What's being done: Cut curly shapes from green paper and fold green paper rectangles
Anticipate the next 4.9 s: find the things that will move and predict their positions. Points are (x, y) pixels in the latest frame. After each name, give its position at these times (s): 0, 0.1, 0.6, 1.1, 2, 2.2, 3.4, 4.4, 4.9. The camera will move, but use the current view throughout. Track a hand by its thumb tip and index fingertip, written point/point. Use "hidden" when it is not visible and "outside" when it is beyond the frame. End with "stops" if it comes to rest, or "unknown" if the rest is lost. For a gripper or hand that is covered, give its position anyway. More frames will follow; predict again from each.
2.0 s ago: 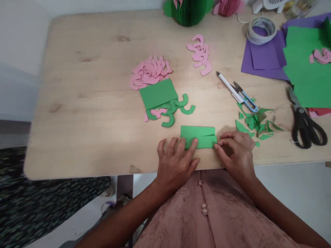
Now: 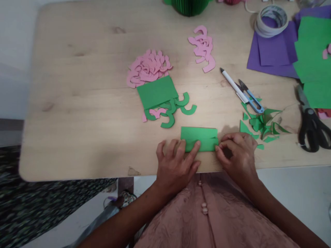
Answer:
left hand: (198, 159)/(199, 143) (198, 160)/(199, 144) (197, 160)/(199, 144) (197, 159)/(199, 144) (197, 160)/(201, 144) (198, 160)/(204, 145) (202, 166)/(205, 147) (202, 165)/(207, 149) (201, 165)/(207, 150)
right hand: (217, 145)/(220, 151) (217, 145)/(220, 151) (217, 144)/(220, 151) (217, 145)/(220, 151) (217, 143)/(221, 149) (217, 144)/(221, 148) (218, 144)/(221, 148) (220, 167)/(217, 155) (220, 166)/(219, 151)

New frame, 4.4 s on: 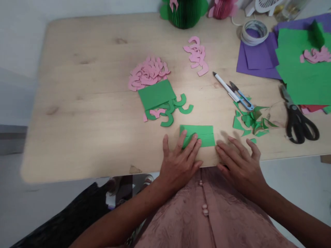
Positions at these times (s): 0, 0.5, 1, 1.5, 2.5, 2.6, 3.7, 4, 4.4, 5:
green paper strip: (198, 141) (198, 141) (197, 141) (197, 141) (198, 141) (198, 141) (199, 142) (201, 146) (202, 144) (206, 149)
left hand: (200, 160)/(204, 144) (199, 160)/(204, 145) (201, 160)/(201, 142) (203, 163)/(201, 142) (189, 165)/(188, 145) (186, 166)/(184, 145) (187, 149)/(181, 140) (189, 149)/(187, 145) (189, 151)/(191, 152) (201, 141)/(196, 144)
right hand: (217, 162)/(214, 149) (217, 161)/(215, 146) (204, 162)/(202, 145) (205, 161)/(202, 144) (206, 161)/(201, 145) (205, 161)/(201, 145) (209, 157)/(203, 146) (211, 150)/(208, 140) (207, 148)/(204, 141) (205, 145)/(204, 148)

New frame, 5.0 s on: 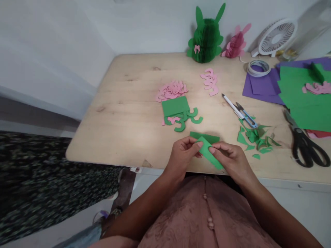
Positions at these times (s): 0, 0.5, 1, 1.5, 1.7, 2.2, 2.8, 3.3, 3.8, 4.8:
green paper strip: (209, 152) (213, 156) (215, 157) (217, 163) (216, 164) (223, 152) (216, 151) (215, 157) (212, 163) (205, 145)
left hand: (205, 143)/(201, 147) (210, 141)/(206, 145) (212, 142)/(211, 147) (218, 152)/(214, 162) (219, 154)/(207, 167) (215, 166)/(206, 177) (213, 142)/(215, 144) (217, 148)/(215, 157) (216, 152)/(215, 161) (191, 148)/(191, 135)
right hand: (209, 149)/(208, 153) (211, 147)/(209, 153) (214, 144)/(212, 149) (218, 145)/(217, 150) (216, 148)/(215, 150) (224, 137)/(226, 140) (222, 130)/(221, 134) (224, 131)/(225, 134) (213, 145)/(214, 151) (219, 133)/(217, 131)

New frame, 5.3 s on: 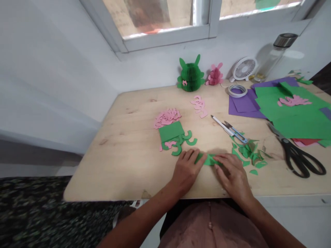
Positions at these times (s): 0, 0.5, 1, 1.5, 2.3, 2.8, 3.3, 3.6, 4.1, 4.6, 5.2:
green paper strip: (208, 159) (208, 126) (207, 119) stops
green paper strip: (204, 160) (206, 133) (205, 123) stops
green paper rectangle: (171, 131) (171, 131) (172, 130) (172, 129) (169, 127) (168, 125) (165, 124) (161, 124) (197, 160) (199, 159) (200, 159)
curly green paper cutout: (177, 150) (177, 150) (177, 150) (177, 150) (177, 150) (177, 150) (177, 150) (177, 150) (177, 150) (177, 150) (167, 147)
left hand: (201, 163)/(205, 156) (202, 130)/(204, 125) (170, 136)/(168, 126) (170, 138)/(173, 127) (166, 127)/(168, 129) (165, 127)/(166, 128) (159, 122)/(162, 123) (158, 127)/(161, 126) (187, 171)/(188, 157) (159, 159)/(162, 158) (162, 153)/(164, 152)
right hand: (216, 165)/(213, 160) (211, 152)/(206, 147) (204, 139)/(202, 133) (201, 156)/(195, 151) (176, 152)/(175, 148) (180, 157)/(175, 150) (172, 147)/(170, 141) (189, 144)/(187, 135) (207, 161)/(204, 162) stops

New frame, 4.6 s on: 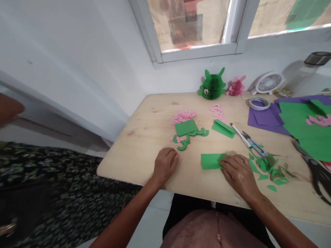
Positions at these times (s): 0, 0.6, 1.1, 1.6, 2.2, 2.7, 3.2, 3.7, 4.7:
left hand: (176, 156)/(178, 155) (178, 151)/(180, 150) (178, 157)/(185, 148) (207, 167)/(212, 166) (206, 167)/(209, 157) (207, 166)/(209, 168) (205, 161)/(206, 156) (218, 184)/(218, 165) (220, 185)/(217, 162)
right hand: (223, 165)/(219, 165) (223, 165)/(219, 166) (222, 166)/(218, 165) (222, 166)/(219, 163) (221, 157)/(221, 161) (225, 168)/(221, 166) (224, 160)/(225, 164) (223, 157)/(224, 162) (225, 168)/(219, 157)

